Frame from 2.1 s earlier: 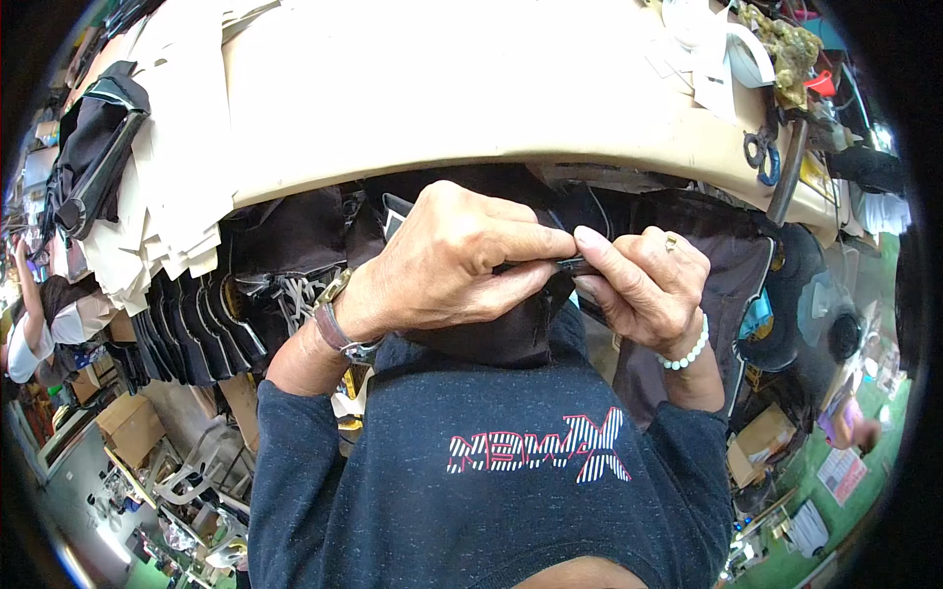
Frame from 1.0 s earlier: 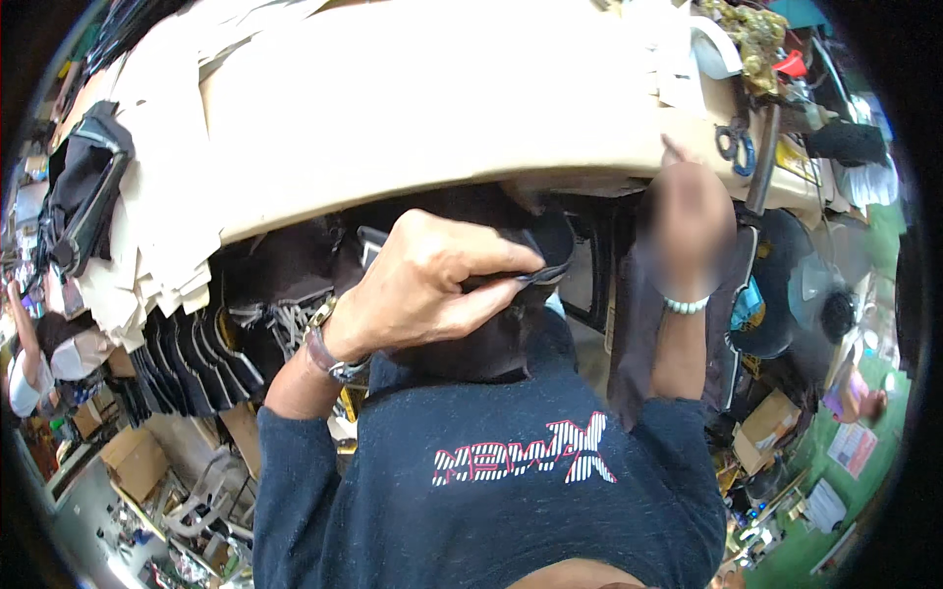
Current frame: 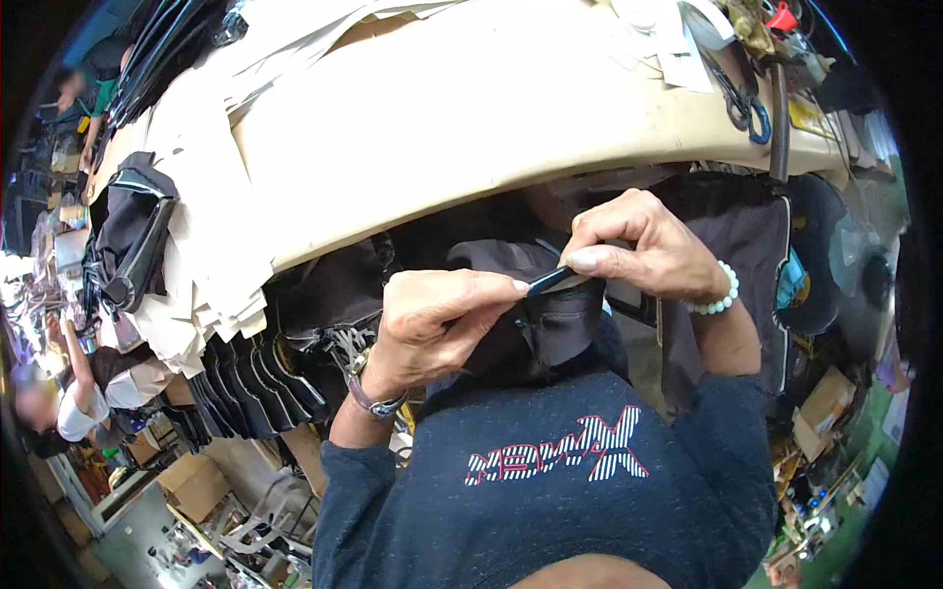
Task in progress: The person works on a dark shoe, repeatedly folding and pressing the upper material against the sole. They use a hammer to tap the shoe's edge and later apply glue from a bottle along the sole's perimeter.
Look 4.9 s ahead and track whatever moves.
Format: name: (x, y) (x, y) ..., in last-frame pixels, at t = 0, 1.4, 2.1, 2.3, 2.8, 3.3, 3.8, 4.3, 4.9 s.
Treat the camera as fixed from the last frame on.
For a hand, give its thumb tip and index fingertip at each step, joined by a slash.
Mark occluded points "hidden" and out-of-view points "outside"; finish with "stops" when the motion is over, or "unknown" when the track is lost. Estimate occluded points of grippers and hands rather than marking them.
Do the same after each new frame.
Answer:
dark brown fabric piece with black leather trim: (530, 321) (537, 339) (526, 339) (537, 343) (540, 353) (537, 384) (544, 360) (508, 216) (506, 193)
left hand: (503, 301)/(514, 291) (509, 321)/(510, 289) (514, 331)/(519, 329) (524, 330)/(523, 331) (541, 337)/(534, 337) (536, 362)/(542, 360) (544, 344)/(530, 345) (428, 104)/(418, 100) (457, 100)/(455, 93)
right hand: (572, 264)/(576, 277) (545, 309)/(555, 307) (576, 321)/(571, 318) (577, 327)/(575, 325) (574, 332)/(580, 325) (585, 351)/(573, 355) (561, 352)/(575, 340) (680, 173)/(684, 170) (789, 121)/(794, 134)

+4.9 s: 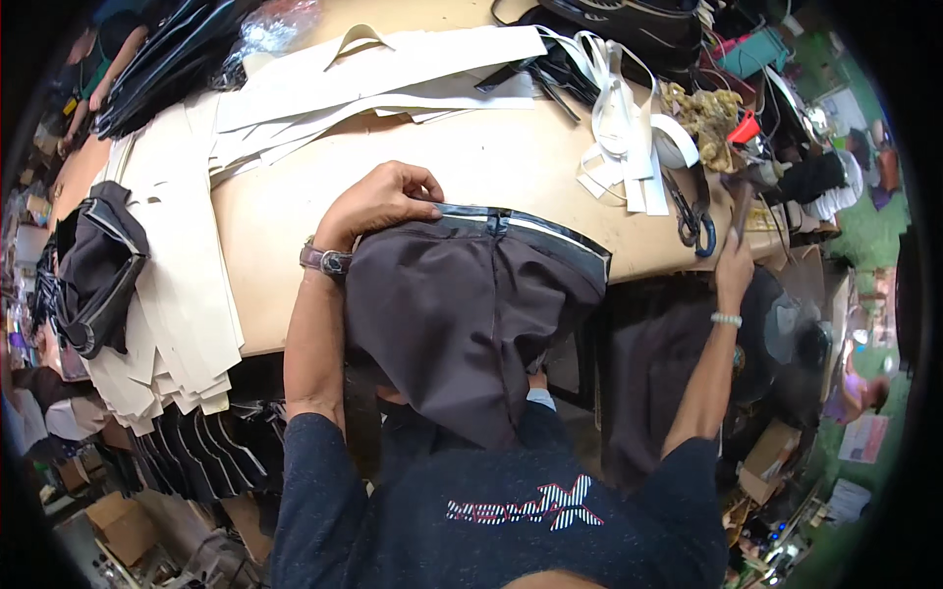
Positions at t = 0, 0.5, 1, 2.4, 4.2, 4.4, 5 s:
dark brown fabric piece with black leather trim: (471, 309) (467, 310) (455, 323) (457, 321) (430, 404) (475, 441) (539, 412)
wooden-handled hammer: (740, 214) (576, 215) (505, 213) (539, 253) (592, 176) stops
left hand: (437, 214)/(435, 205) (439, 205)/(434, 193) (440, 203)/(436, 184) (431, 198)/(431, 182) (383, 378)/(382, 308) (449, 455)/(444, 435) (394, 449)/(392, 408)
right hand: (734, 228)/(737, 237) (569, 284)/(590, 224) (523, 271)/(526, 209) (551, 306)/(566, 250) (501, 385)/(528, 369) (512, 438)/(514, 400) (647, 371)/(674, 322)

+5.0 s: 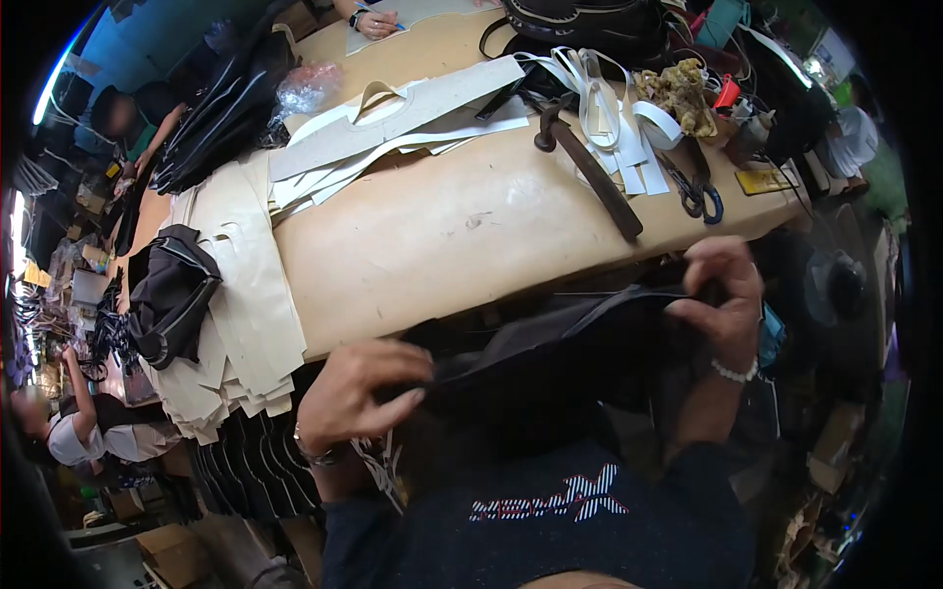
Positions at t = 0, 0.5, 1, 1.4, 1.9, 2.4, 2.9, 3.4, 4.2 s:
dark brown fabric piece with black leather trim: (545, 361) (510, 407) (492, 418) (522, 399) (543, 396) (548, 389) (551, 390) (547, 397) (502, 395)
left hand: (423, 405)/(422, 370) (462, 432)/(456, 413) (494, 409)/(491, 385) (542, 382)/(538, 374) (550, 381)/(548, 375) (546, 387)/(554, 375) (543, 369)/(545, 364) (541, 385)/(544, 378) (509, 431)/(501, 424)
right hand: (647, 318)/(661, 268) (570, 350)/(536, 322) (501, 384)/(476, 311) (551, 375)/(549, 327) (567, 362)/(561, 326) (577, 388)/(575, 336) (586, 376)/(595, 322) (569, 379)/(572, 329) (527, 414)/(509, 380)

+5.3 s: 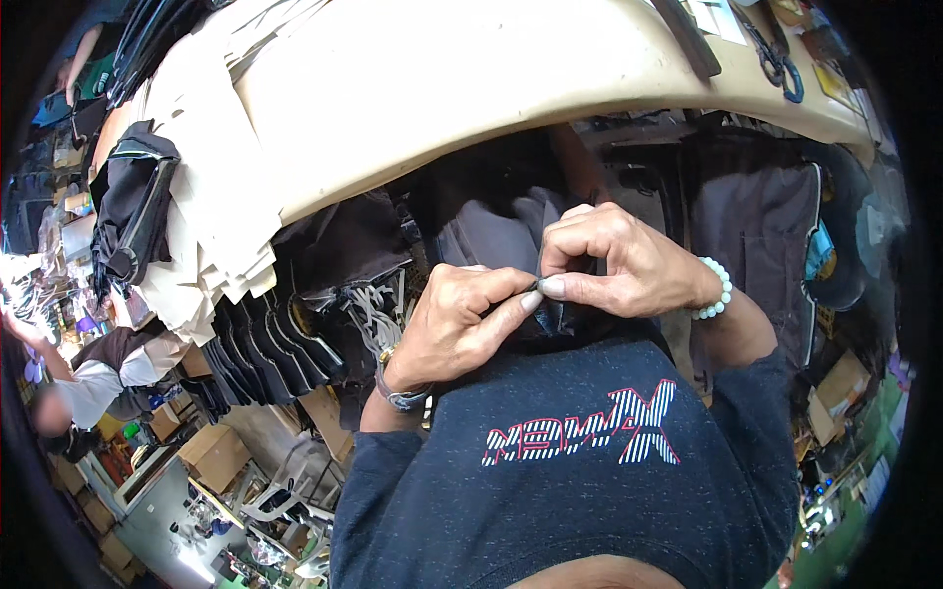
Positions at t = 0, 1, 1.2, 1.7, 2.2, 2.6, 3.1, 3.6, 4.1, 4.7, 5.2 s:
dark brown fabric piece with black leather trim: (508, 258) (531, 260) (542, 266) (584, 255) (585, 251) (578, 261) (572, 270) (572, 273) (577, 272) (586, 266) (570, 272)
small metal thread snips: (754, 38) (754, 38) (754, 38) (754, 38) (763, 28) (639, 217) (615, 229) (615, 230) (619, 226) (759, 33) (758, 42)
left hand: (535, 301)/(532, 294) (547, 312)/(544, 296) (548, 312)/(544, 297) (557, 273)/(568, 252) (568, 216)/(578, 189) (559, 233)/(591, 206) (562, 241)/(591, 216) (565, 242)/(594, 213) (564, 237)/(591, 212) (558, 237)/(583, 213) (534, 256)/(555, 227)
right hand: (553, 293)/(571, 282) (582, 316)/(594, 299) (590, 311)/(598, 295) (674, 178)/(676, 154) (761, 34)/(762, 25) (649, 240)/(628, 169) (628, 238)/(607, 197) (628, 235)/(608, 200) (635, 219)/(622, 187) (762, 36)/(774, 26) (628, 194)/(636, 207)

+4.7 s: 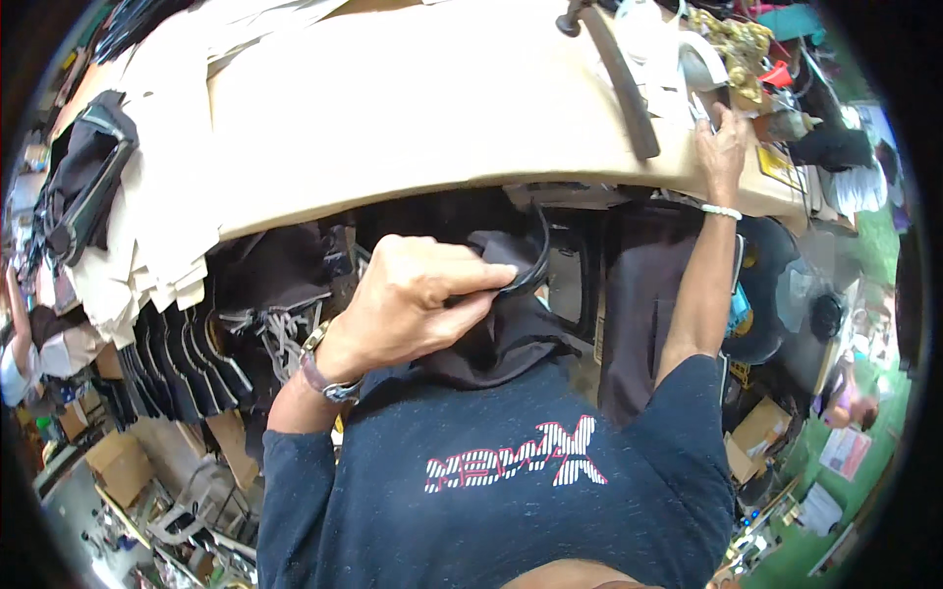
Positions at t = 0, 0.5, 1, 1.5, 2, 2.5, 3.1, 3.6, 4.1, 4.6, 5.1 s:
dark brown fabric piece with black leather trim: (501, 324) (486, 328) (486, 328) (486, 327) (488, 329) (486, 339) (484, 329) (479, 331) (475, 339) (486, 359) (438, 219)
left hand: (477, 295)/(503, 276) (453, 311)/(476, 288) (453, 311)/(473, 289) (441, 316)/(464, 312) (445, 312)/(468, 310) (479, 325)/(473, 297) (479, 358)/(478, 356) (490, 367)/(486, 366) (502, 366)/(491, 362) (482, 335)/(471, 336) (435, 111)/(420, 102)
right hand: (704, 116)/(720, 106) (546, 261)/(552, 273) (516, 298)/(536, 306) (508, 306)/(514, 317) (497, 309)/(501, 314) (512, 327)/(520, 323) (536, 355)/(537, 347) (535, 367)/(534, 361) (516, 371)/(536, 359) (559, 349)/(544, 346) (580, 177)/(589, 155)

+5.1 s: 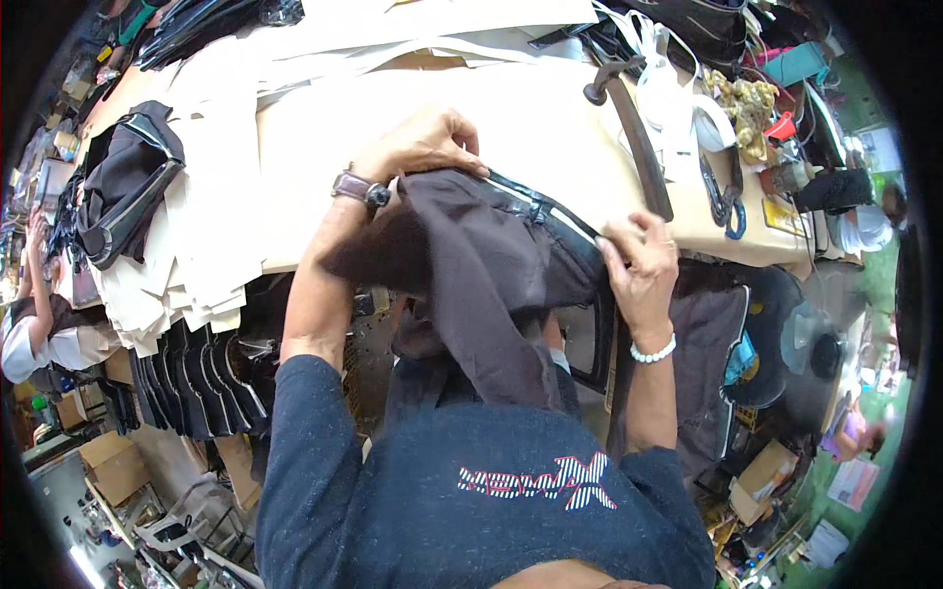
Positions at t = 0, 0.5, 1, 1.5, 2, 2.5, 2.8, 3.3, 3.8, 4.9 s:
dark brown fabric piece with black leather trim: (479, 272) (485, 269) (479, 265) (474, 272) (478, 266) (477, 267) (476, 267) (474, 268) (480, 266) (665, 427)
wooden-handled hammer: (634, 135) (623, 173) (601, 191) (572, 229) (625, 244) (589, 233) (599, 211) (602, 239) (660, 200) (616, 132)
left hand: (485, 173)/(470, 162) (494, 172)/(483, 162) (492, 165)/(481, 156) (491, 163)/(480, 155) (491, 163)/(479, 156) (492, 161)/(478, 157) (490, 161)/(480, 154) (487, 158)/(475, 155) (490, 158)/(478, 155) (554, 307)/(565, 293)
right hand: (607, 242)/(617, 223) (618, 228)/(638, 179) (587, 255)/(604, 199) (586, 279)/(598, 230) (595, 291)/(626, 247) (587, 285)/(609, 237) (600, 269)/(621, 219) (608, 290)/(629, 238) (644, 245)/(674, 207) (748, 499)/(747, 499)

